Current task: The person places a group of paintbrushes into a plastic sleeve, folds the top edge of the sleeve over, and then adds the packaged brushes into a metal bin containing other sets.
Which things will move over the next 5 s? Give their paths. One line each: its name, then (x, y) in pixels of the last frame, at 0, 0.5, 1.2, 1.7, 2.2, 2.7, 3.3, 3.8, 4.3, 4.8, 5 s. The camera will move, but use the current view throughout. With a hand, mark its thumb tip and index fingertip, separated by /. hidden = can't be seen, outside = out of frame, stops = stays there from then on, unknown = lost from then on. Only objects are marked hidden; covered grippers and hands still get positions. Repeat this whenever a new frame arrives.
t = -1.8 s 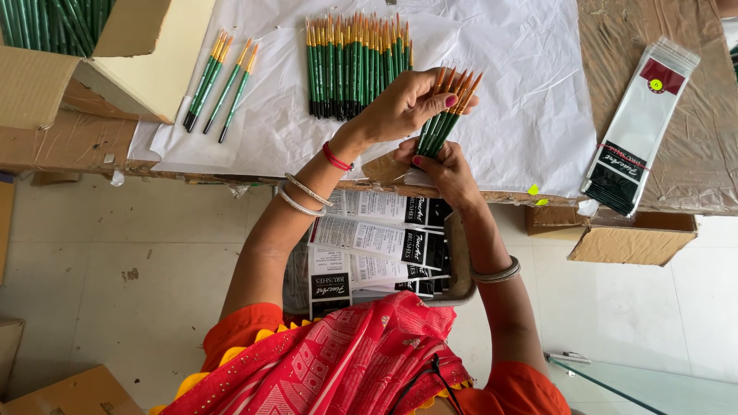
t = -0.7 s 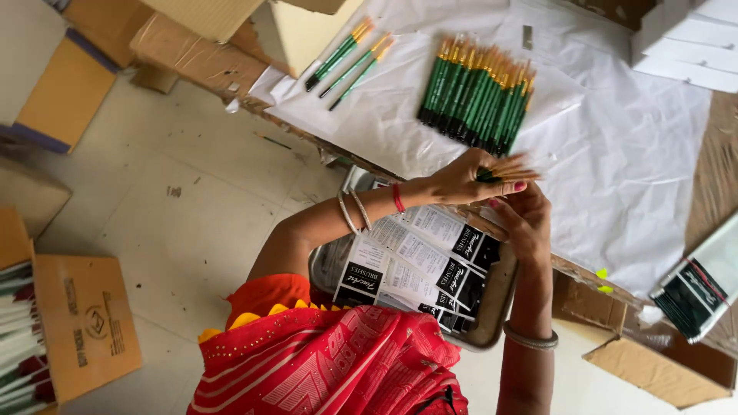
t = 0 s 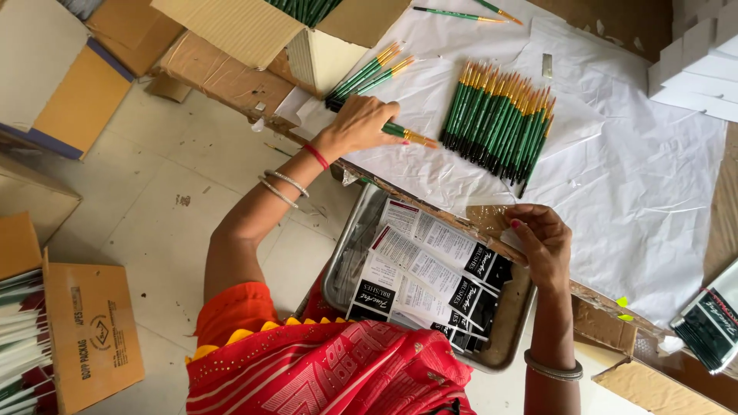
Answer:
bunch of green paintbrushes: (390, 128) (395, 142) (394, 148) (380, 141) stops
bunch of green paintbrushes: hidden hidden (648, 167) (585, 220) (588, 218) (588, 220) (487, 207) (434, 180) (425, 187) stops
bunch of green paintbrushes: hidden hidden (660, 173) (605, 236) (609, 237) (608, 239) (635, 231) (670, 256) (586, 218) (577, 228) (576, 221)
left hand: (405, 143)/(384, 125) (414, 176)/(407, 133) (390, 138)/(398, 116) (581, 205)/(589, 195) (599, 223)/(602, 219) (602, 227)/(601, 222) (497, 216)/(480, 202) (452, 211)/(454, 169) (512, 210)/(523, 192) (599, 234)/(606, 224) (595, 225)/(603, 217)
right hand: (515, 222)/(516, 209) (555, 148)/(559, 152) (633, 174)/(647, 163) (541, 244)/(542, 230) (530, 244)/(537, 229) (531, 245)/(536, 233) (584, 237)/(573, 234) (617, 246)/(601, 248) (534, 233)/(529, 226) (518, 241)/(512, 238) (520, 248)/(522, 233)

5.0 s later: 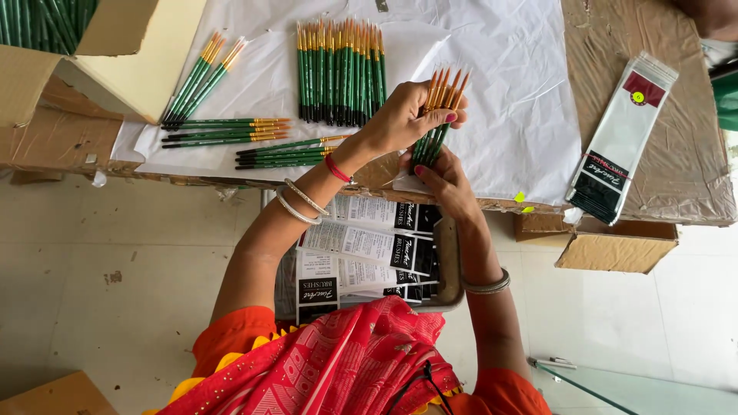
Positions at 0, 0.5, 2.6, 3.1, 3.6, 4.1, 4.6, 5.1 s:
bunch of green paintbrushes: (437, 120) (429, 120) (404, 164) stops
single green paintbrush: hidden hidden hidden hidden (245, 134) (382, 180) (398, 142) (361, 96)
left hand: (457, 115)/(463, 103) (456, 119)/(464, 110) (177, 141)/(178, 145) (182, 142)/(181, 146) (187, 160)/(179, 156) (324, 222)/(324, 210) (356, 204)/(357, 194) (335, 169)/(334, 164)

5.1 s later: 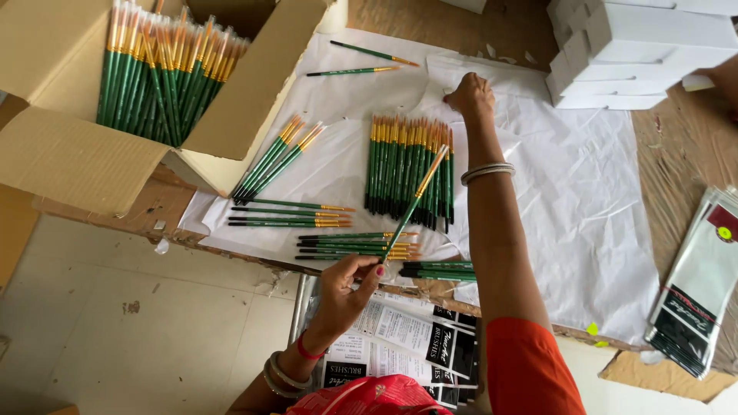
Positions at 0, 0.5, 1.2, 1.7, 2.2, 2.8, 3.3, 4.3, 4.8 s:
single green paintbrush: (415, 202) (435, 212) (500, 302) (498, 299) (499, 298) (498, 298) (498, 298) (498, 299) (473, 324)
small metal blade: (447, 95) (567, 159) (482, 334) (472, 327) (474, 323) (472, 323) (472, 325) (476, 324) (535, 296)
left hand: (380, 269)/(379, 261) (397, 277)/(397, 266) (447, 331)/(445, 331) (449, 329)/(447, 327) (450, 328)/(449, 326) (450, 328)/(448, 325) (449, 327)/(449, 325) (450, 326)/(449, 325) (418, 323)/(418, 317)
right hand: (441, 95)/(459, 88) (553, 174)/(562, 170) (484, 337)/(484, 331) (470, 330)/(470, 325) (472, 326)/(472, 323) (471, 326)/(470, 320) (470, 327)/(470, 323) (473, 324)/(473, 318) (536, 295)/(543, 289)

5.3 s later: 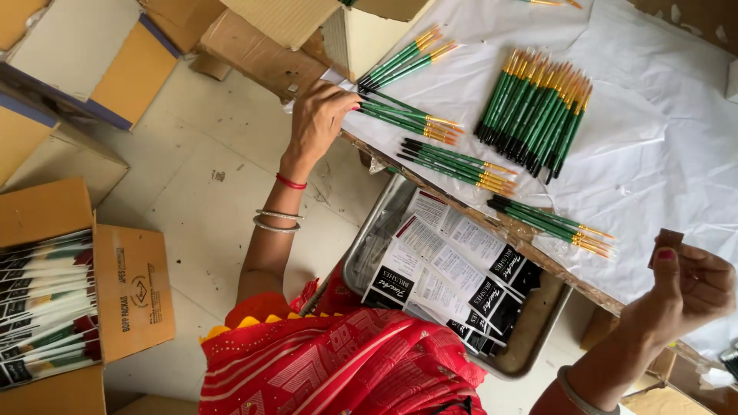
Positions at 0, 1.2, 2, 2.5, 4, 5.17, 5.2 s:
small metal blade: (666, 246) (652, 105) stops
bunch of green paintbrushes: hidden hidden outside (643, 253) (643, 243) (637, 239) (637, 239)
left hand: (352, 102)/(355, 97) (359, 95)/(363, 80) (375, 98)/(374, 80) (657, 259)/(690, 236) (673, 237)/(674, 227) (660, 247)/(662, 235) (662, 250)/(664, 237)
right hand: (666, 255)/(683, 254) (605, 113)/(612, 141) (720, 241)/outside (588, 263)/(580, 259) (570, 264)/(571, 251) (567, 257)/(569, 242) (566, 257)/(569, 242)

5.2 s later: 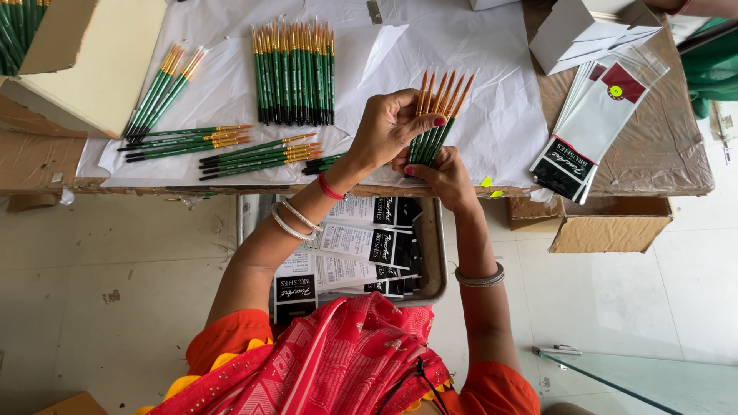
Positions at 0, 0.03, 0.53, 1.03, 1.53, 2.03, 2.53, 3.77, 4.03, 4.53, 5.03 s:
bunch of green paintbrushes: (434, 122) (434, 122) (431, 121) (430, 120) (430, 120) (429, 123) (431, 120) (447, 138) (453, 127) (499, 123) (482, 135)
left hand: (440, 119)/(440, 109) (441, 120)/(441, 109) (443, 122)/(439, 115) (438, 120)/(442, 110) (439, 119)/(438, 118) (439, 123)/(435, 120) (434, 111)/(432, 111) (479, 149)/(484, 139) (487, 122)/(460, 145) (501, 134)/(483, 110) (390, 303)/(392, 292)
right hand: (407, 168)/(400, 155) (407, 168)/(401, 156) (408, 169)/(407, 163) (409, 169)/(401, 161) (410, 168)/(402, 161) (410, 169)/(402, 161) (409, 167)/(400, 156) (416, 182)/(414, 174) (515, 164)/(519, 142) (561, 179)/(558, 182) (342, 86)/(348, 82)

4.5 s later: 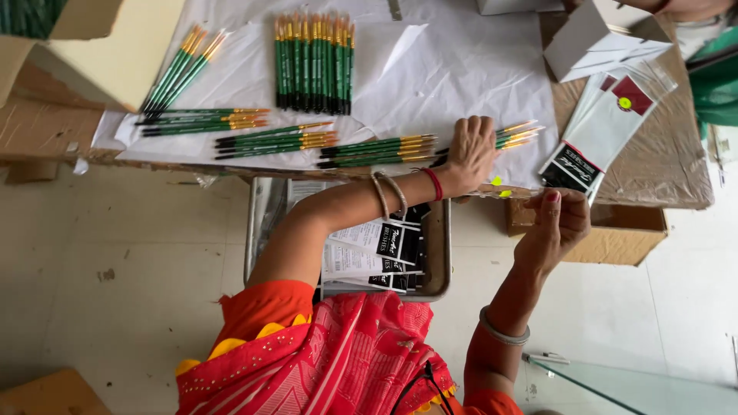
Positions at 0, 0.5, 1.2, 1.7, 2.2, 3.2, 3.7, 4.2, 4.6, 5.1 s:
bunch of green paintbrushes: (496, 141) (481, 149) stops
bunch of green paintbrushes: hidden hidden (397, 56) (456, 146) (431, 134) (426, 135) (427, 134) (424, 132) (423, 131) (509, 212)
small bunch of green paintbrushes: hidden hidden hidden hidden hidden hidden (405, 127) (403, 127) (402, 126) (439, 130)
left hand: (497, 152)/(481, 129) (384, 308)/(386, 299) (346, 311)/(350, 311) (358, 223)/(363, 217) (432, 135)/(436, 123) (425, 131)/(426, 123) (419, 128)/(427, 119) (419, 125)/(426, 118) (418, 125)/(425, 121) (443, 135)/(429, 152)
right hand: (553, 194)/(550, 196) (349, 96)/(355, 93) (389, 36)/(395, 37) (431, 157)/(427, 153) (399, 172)/(397, 163) (392, 175)/(394, 167) (393, 175)/(391, 162) (394, 175)/(390, 160) (391, 174)/(388, 159) (469, 216)/(457, 208)

